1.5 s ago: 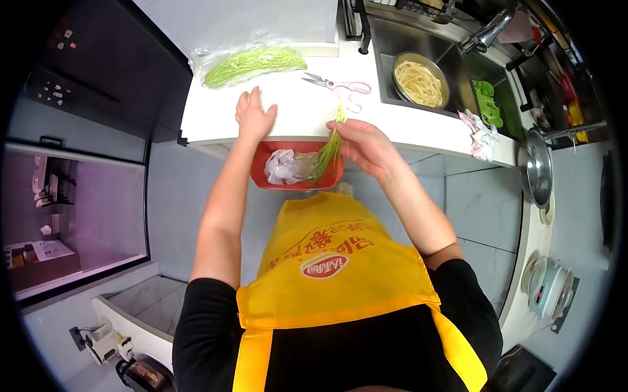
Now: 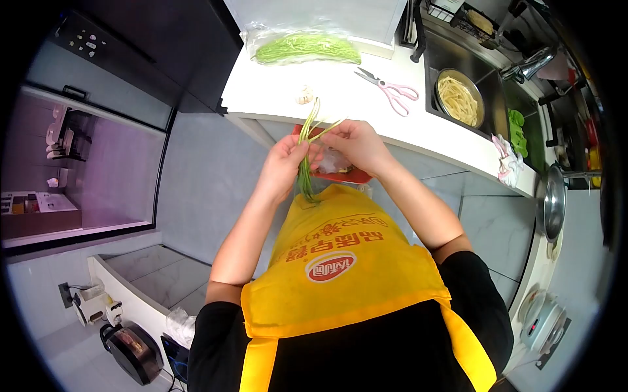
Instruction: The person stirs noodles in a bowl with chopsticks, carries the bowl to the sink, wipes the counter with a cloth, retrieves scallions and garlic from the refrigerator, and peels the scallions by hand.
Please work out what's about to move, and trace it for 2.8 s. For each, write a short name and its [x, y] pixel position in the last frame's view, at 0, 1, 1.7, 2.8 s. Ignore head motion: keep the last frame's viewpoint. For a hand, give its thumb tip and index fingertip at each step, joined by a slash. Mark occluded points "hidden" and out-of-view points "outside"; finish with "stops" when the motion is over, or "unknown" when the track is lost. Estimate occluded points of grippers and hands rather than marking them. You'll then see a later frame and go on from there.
left hand: [307, 141]/[315, 144] [299, 149]/[302, 156] [308, 147]/[313, 148] [316, 134]/[316, 140]
right hand: [326, 139]/[326, 142] [383, 104]/[379, 107] [320, 128]/[315, 135] [345, 123]/[340, 127]

